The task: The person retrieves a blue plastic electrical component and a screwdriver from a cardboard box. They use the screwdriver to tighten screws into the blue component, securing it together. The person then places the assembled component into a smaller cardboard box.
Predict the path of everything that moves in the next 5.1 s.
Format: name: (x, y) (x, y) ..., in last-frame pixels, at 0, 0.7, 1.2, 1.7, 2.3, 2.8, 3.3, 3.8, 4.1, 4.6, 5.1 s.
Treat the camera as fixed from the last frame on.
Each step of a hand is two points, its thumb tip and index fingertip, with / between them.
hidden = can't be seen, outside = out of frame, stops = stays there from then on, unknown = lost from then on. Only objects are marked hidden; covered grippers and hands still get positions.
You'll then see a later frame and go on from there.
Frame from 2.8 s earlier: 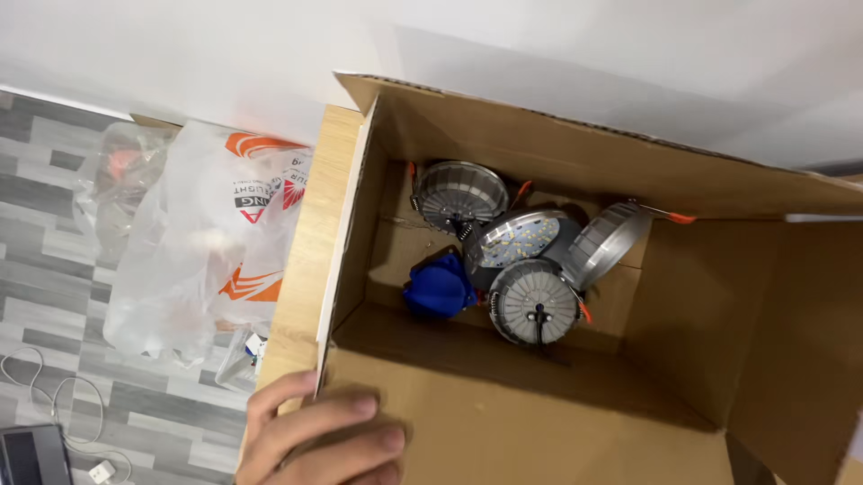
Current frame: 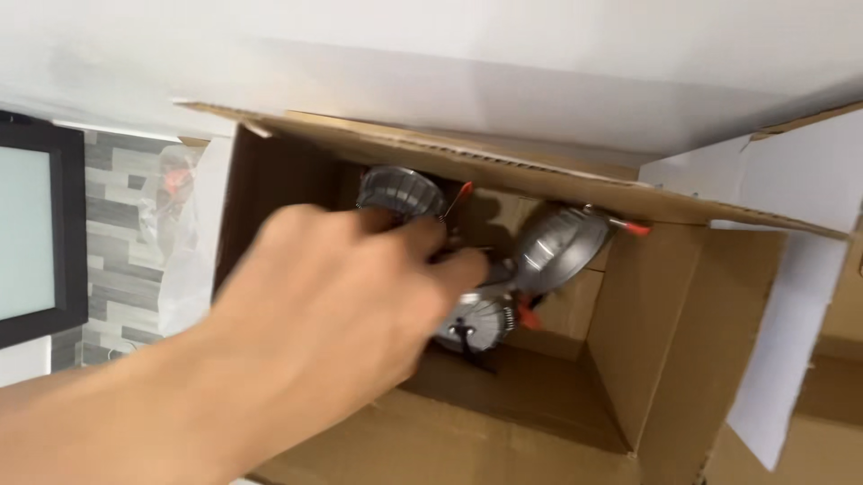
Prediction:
blue plastic socket cover: hidden (300, 275) (301, 445) outside outside outside outside outside outside stops
large round LED light with yellow chips: (494, 275) (387, 253) (336, 277) stops
left hand: (388, 290)/(433, 275) (261, 252)/(302, 324) (410, 466)/(347, 432) outside outside outside outside outside outside outside outside

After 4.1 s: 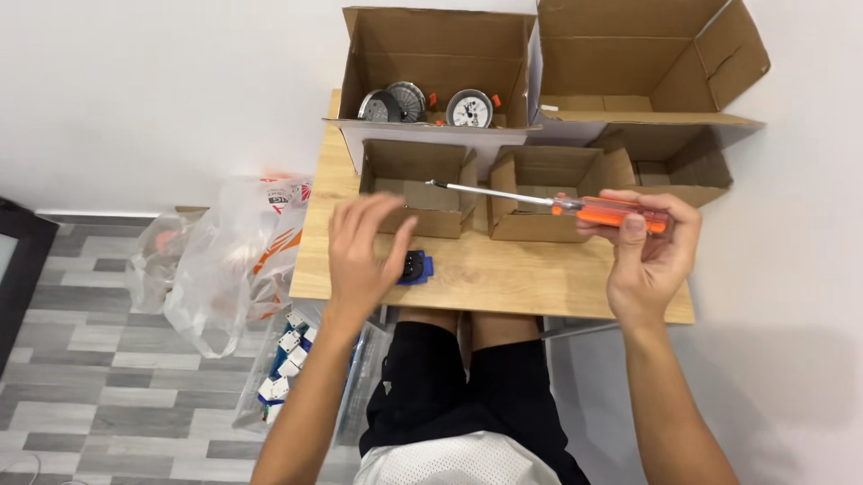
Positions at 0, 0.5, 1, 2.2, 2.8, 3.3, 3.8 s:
orange-handled screwdriver: (562, 205) (581, 224) (552, 209) (541, 265) stops
small metal screw: (431, 182) (470, 195) hidden hidden hidden hidden hidden
left hand: (415, 222)/(403, 204) (467, 200)/(472, 195) (448, 188)/(456, 179) (450, 271)/(441, 255) (444, 269)/(438, 258) (444, 264)/(438, 256) (445, 262)/(437, 254)
right hand: (634, 217)/(642, 204) (674, 237)/(676, 222) (636, 228)/(639, 214) (580, 267)/(585, 257) (576, 95)/(621, 53) (560, 114)/(562, 110) (538, 115)/(530, 122)

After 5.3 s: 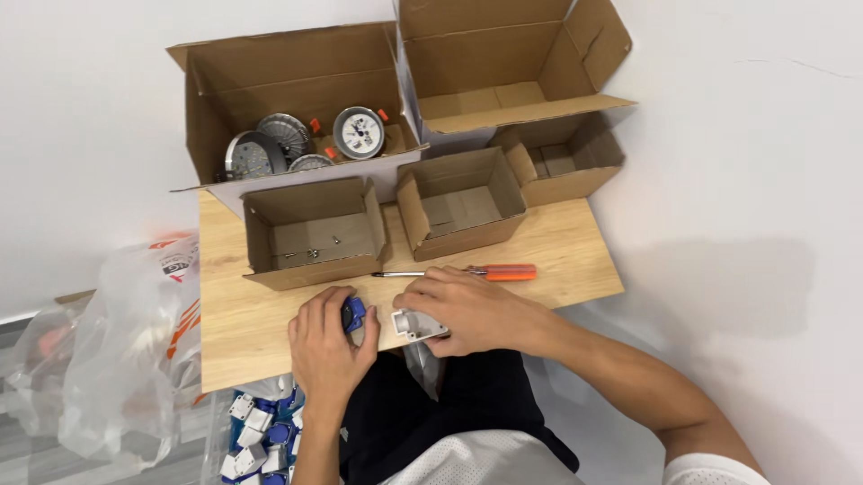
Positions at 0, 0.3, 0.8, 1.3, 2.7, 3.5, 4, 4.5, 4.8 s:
blue plastic socket cover: (352, 314) (352, 314) (348, 314) (348, 314) (342, 321) (417, 313) (412, 318) stops
white plastic socket housing: (418, 323) (421, 316) (421, 316) (421, 316) (421, 316) (404, 325) stops
left hand: (372, 307)/(352, 289) (373, 307)/(350, 291) (370, 318)/(340, 288) (369, 317)/(342, 289) (373, 330)/(337, 297) (424, 350)/(382, 282) (422, 347)/(398, 297) (422, 346)/(398, 296) (423, 344)/(408, 300)
right hand: (432, 339)/(401, 307) (477, 308)/(459, 270) (543, 169)/(543, 162) (529, 183)/(527, 177) (509, 225)/(515, 206) (434, 331)/(418, 306) (430, 334)/(413, 314) (430, 333)/(421, 319) (428, 335)/(425, 320)

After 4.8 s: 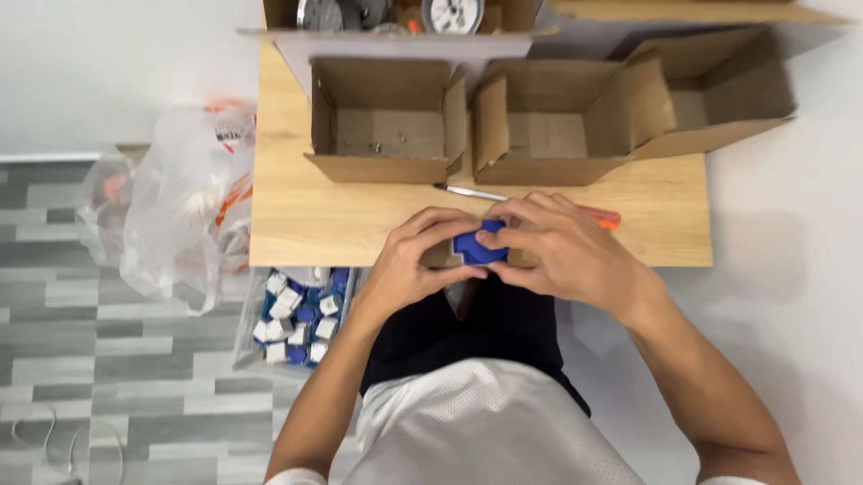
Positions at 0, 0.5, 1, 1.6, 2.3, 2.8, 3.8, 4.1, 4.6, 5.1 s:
blue plastic socket cover: (480, 244) (486, 245) (487, 242) (481, 224) (485, 209) (491, 225) (481, 226) (479, 228) (476, 240) (484, 270)
orange-handled screwdriver: (492, 197) (492, 197) (546, 206) (539, 195) stops
white plastic socket housing: (462, 253) (481, 256) (485, 256) (470, 240) (483, 227) (486, 239) (480, 232) (478, 233) (491, 221) (486, 237)
left hand: (486, 274)/(481, 224) (487, 271)/(487, 229) (484, 270)/(489, 227) (499, 256)/(478, 200) (511, 230)/(473, 184) (492, 268)/(465, 222) (491, 253)/(486, 210) (490, 254)/(484, 213) (491, 260)/(483, 226) (489, 260)/(490, 257)
right hand: (492, 266)/(492, 249) (575, 235)/(575, 207) (578, 231)/(578, 204) (528, 138)/(516, 129) (503, 165)/(494, 150) (592, 166)/(584, 153) (517, 243)/(516, 227) (515, 242)/(513, 228) (516, 241)/(515, 232) (517, 252)/(516, 236)

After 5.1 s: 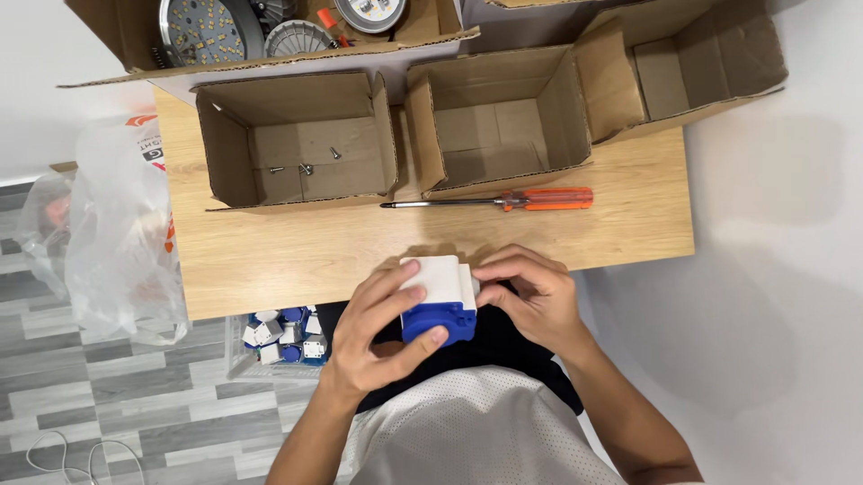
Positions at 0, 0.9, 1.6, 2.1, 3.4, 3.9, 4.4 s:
blue plastic socket cover: (438, 323) (424, 330) (423, 333) (419, 319) (387, 265) stops
orange-handled screwdriver: (498, 201) (498, 201) (498, 201) (498, 201) (564, 192) (409, 161) (583, 204)
white plastic socket housing: (438, 282) (432, 287) (421, 292) (419, 278) (385, 276) (386, 274) (387, 281)
small metal screw: (334, 154) (334, 154) (334, 154) (334, 154) (334, 154) (340, 153) (375, 183)
left hand: (444, 307)/(441, 312) (428, 329)/(423, 320) (433, 342)/(405, 306) (423, 325)/(402, 308) (405, 285)/(372, 253) (409, 282)/(376, 247) (300, 297)/(285, 253)
right hand: (476, 290)/(474, 270) (471, 331)/(474, 286) (478, 301)/(480, 295) (479, 284)/(482, 291) (627, 198)/(664, 192) (469, 189)/(474, 158) (721, 253)/(694, 199)

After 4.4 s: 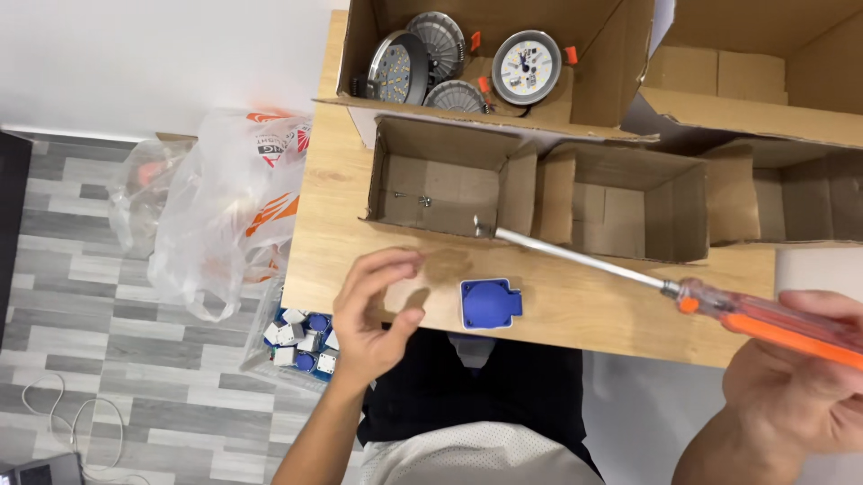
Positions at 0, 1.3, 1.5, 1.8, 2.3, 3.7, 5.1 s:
orange-handled screwdriver: (694, 296) (646, 354) (634, 359) (653, 372) (723, 328) (618, 291) (623, 288)
small metal screw: (477, 225) (448, 297) (441, 300) (462, 316) (518, 298) hidden hidden
left hand: (429, 313)/(421, 270) (450, 322)/(441, 316) (447, 324)/(437, 317) (460, 331)/(455, 332) (520, 358)/(506, 293) (530, 345)/(522, 289) (531, 341)/(508, 298)
right hand: (843, 377)/(806, 319) (790, 418)/(794, 374) (755, 411)/(779, 396) (740, 414)/(782, 385) outside (534, 276)/(613, 258) (621, 315)/(617, 250)

